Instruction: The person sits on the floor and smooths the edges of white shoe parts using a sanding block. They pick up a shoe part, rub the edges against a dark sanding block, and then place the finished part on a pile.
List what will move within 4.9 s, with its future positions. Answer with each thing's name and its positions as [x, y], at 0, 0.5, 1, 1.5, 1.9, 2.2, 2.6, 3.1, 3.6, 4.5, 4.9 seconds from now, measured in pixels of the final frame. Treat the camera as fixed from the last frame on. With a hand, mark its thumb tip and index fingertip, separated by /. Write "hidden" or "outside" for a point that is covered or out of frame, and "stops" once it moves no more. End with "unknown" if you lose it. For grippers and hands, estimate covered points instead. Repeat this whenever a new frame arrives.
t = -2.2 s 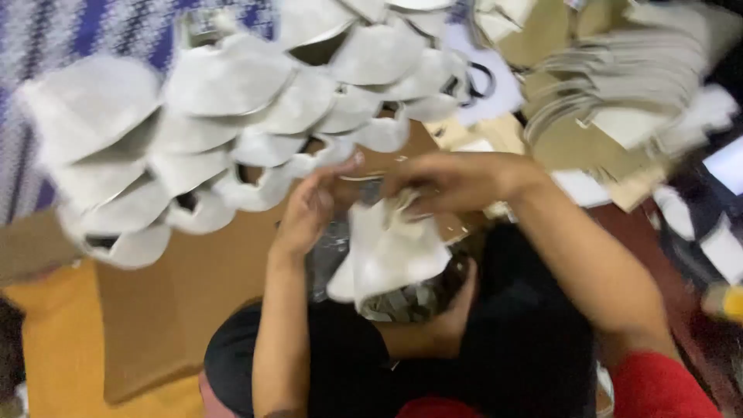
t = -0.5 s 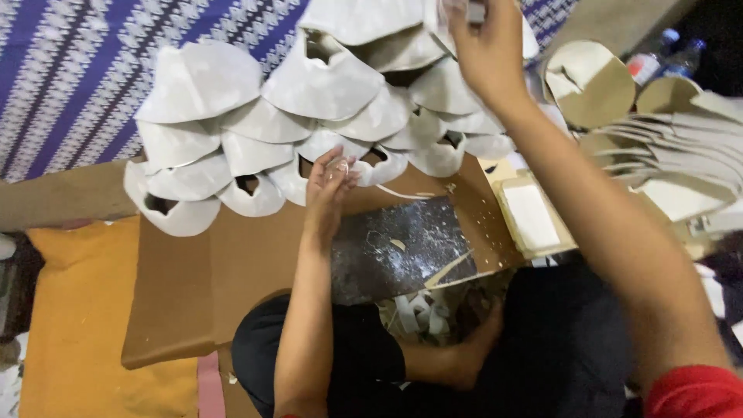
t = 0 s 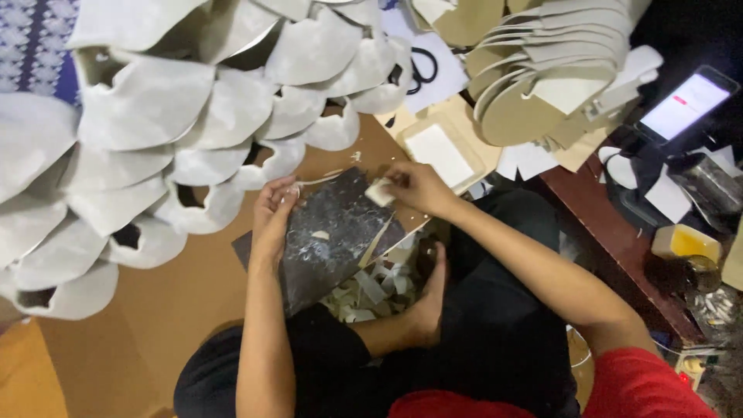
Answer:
white shoe upper: [459, 17] [459, 17] [459, 17] outside [250, 188] [271, 252] [280, 238] [296, 219] [294, 228] [302, 218] [299, 222]
small folded cream pad: [380, 193] [355, 218] stops
left hand: [295, 189]/[292, 178] [306, 196]/[301, 186] [289, 183]/[291, 179] [302, 188]/[307, 171] [240, 203]/[258, 177] [240, 242]/[252, 215] [239, 216]/[276, 192] [286, 224]/[287, 202] [308, 227]/[285, 207] [302, 210]/[281, 200] [285, 208]/[275, 197]
right hand: [383, 191]/[383, 177] [344, 185]/[357, 188] [388, 21]/[398, 24] outside [323, 226]/[342, 167] [318, 285]/[304, 196] [324, 284]/[343, 260] [348, 237]/[344, 207] [342, 222]/[334, 205] [344, 209]/[343, 202] [339, 212]/[343, 206]

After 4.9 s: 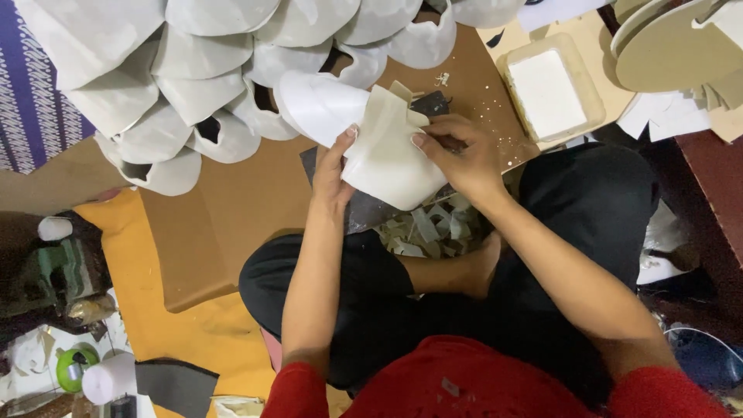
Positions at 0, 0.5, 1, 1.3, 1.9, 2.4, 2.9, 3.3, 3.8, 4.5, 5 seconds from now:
white shoe upper: [369, 139] [374, 142] [392, 134] [364, 125] [367, 141] [378, 148] [375, 147] [369, 141] [386, 134] stops
small folded cream pad: [428, 148] [428, 148] [428, 148] [428, 148] [428, 148] [428, 148] [437, 140] [411, 194] [432, 176] [458, 126] [429, 143]
left hand: [358, 121]/[349, 108] [358, 124]/[352, 100] [395, 142]/[386, 138] [372, 128]/[361, 112] [365, 126]/[339, 125] [368, 146]/[314, 115] [400, 165]/[403, 138] [398, 154]/[407, 138] [418, 145]/[419, 120] [453, 163]/[427, 125] [423, 151]/[425, 143]
right hand: [415, 137]/[420, 131] [421, 136]/[434, 128] [425, 125]/[454, 100] [392, 164]/[406, 145] [401, 175]/[406, 175] [414, 172]/[438, 171] [435, 146]/[449, 135] [410, 200]/[418, 187] [432, 180]/[440, 170] [451, 123]/[459, 116] [439, 148]/[444, 138]

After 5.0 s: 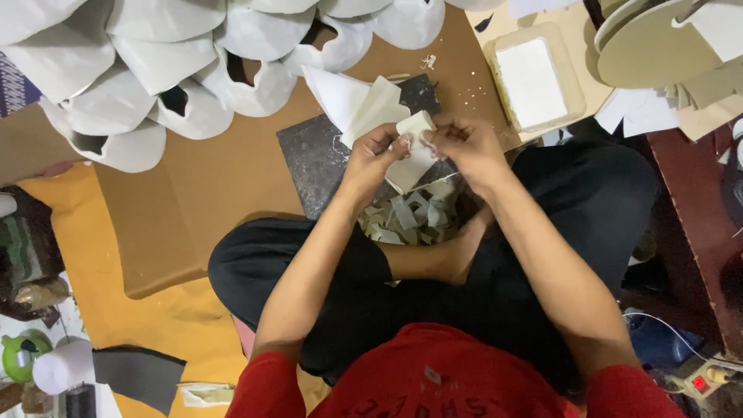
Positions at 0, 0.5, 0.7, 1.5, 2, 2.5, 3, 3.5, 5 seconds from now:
small folded cream pad: [416, 130] [410, 126] [417, 143] [418, 138] [417, 152] [413, 137] [421, 127] [427, 131] [399, 132]
left hand: [409, 138]/[411, 129] [404, 136]/[401, 123] [414, 149]/[413, 132] [402, 136]/[410, 126] [402, 144]/[400, 139] [411, 142]/[408, 135] [388, 128]/[389, 124] [408, 144]/[406, 134] [389, 140]/[391, 131]
right hand: [425, 136]/[431, 125] [408, 150]/[425, 142] [416, 137]/[424, 113] [423, 137]/[426, 127] [410, 179]/[407, 135] [410, 140]/[414, 134] [447, 113]/[448, 125] [434, 119]/[447, 125] [421, 144]/[397, 128]

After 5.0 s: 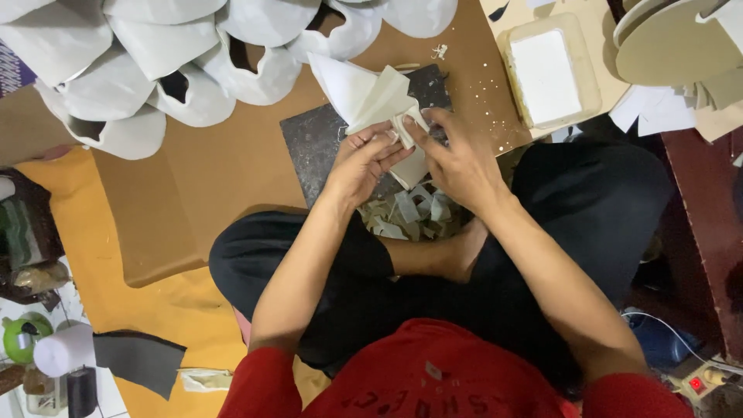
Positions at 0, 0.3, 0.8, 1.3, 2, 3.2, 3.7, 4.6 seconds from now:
small folded cream pad: [407, 125] [408, 132] [417, 133] [412, 166] [577, 58] [543, 101] [541, 87] [399, 61]
left hand: [396, 134]/[398, 124] [399, 135]/[396, 121] [420, 153]/[404, 117] [408, 150]/[408, 159] [428, 159]/[412, 110] [408, 177]/[367, 142] [387, 170]/[349, 139] [390, 165]/[349, 134]
right hand: [429, 139]/[406, 121] [425, 146]/[422, 109] [428, 133]/[436, 117] [424, 161]/[421, 155] [575, 62]/[583, 48] [543, 106]/[545, 91] [531, 84]/[545, 79] [392, 55]/[399, 51]

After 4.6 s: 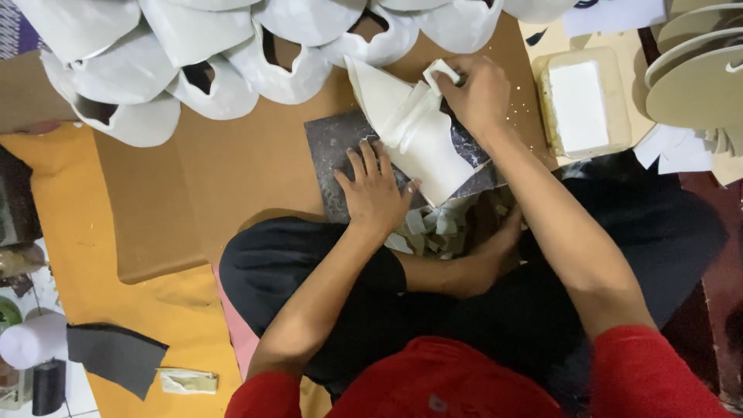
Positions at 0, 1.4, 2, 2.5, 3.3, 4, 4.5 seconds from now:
small folded cream pad: [440, 77] [471, 183] [461, 153] [447, 117] [405, 144] [427, 174] [477, 186]
left hand: [416, 180]/[377, 144] [418, 184]/[378, 146] [417, 184]/[378, 145] [380, 170]/[378, 144] [390, 113]/[412, 119] [416, 159]/[408, 115] [419, 193]/[423, 159]
right hand: [434, 70]/[440, 67] [466, 186]/[477, 187] [455, 161]/[460, 153] [451, 113]/[441, 112] [406, 148]/[403, 139] [438, 186]/[426, 178] [470, 189]/[477, 182]

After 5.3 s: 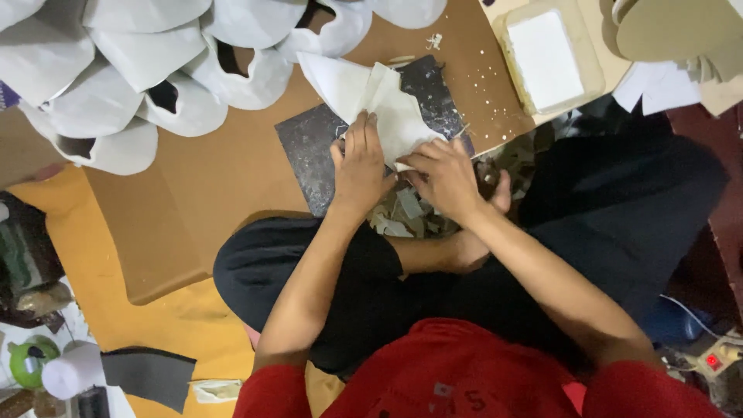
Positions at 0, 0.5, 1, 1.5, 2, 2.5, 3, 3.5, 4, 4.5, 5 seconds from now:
white shoe upper: [377, 110] [376, 108] [374, 109] [366, 108] [371, 110] [366, 106] stops
small folded cream pad: [406, 165] [405, 92] [443, 164] [455, 143] [433, 127] [385, 147] [423, 130] [430, 111] [382, 156] [409, 137] [446, 108]
left hand: [396, 178]/[372, 120] [401, 178]/[361, 111] [393, 187]/[375, 141] [397, 160]/[390, 135] [390, 168]/[389, 144] [380, 154]/[382, 137] [376, 155]/[374, 144] [372, 164]/[372, 154] [372, 163]/[377, 148] [379, 157]/[379, 146] [361, 152]/[362, 142]
right hand: [403, 171]/[402, 166] [400, 90]/[400, 83] [441, 168]/[442, 157] [445, 140]/[445, 132] [430, 128]/[431, 116] [385, 152]/[384, 146] [411, 130]/[415, 122] [423, 115]/[428, 106] [382, 163]/[379, 155] [403, 136]/[402, 128] [446, 109]/[451, 107]

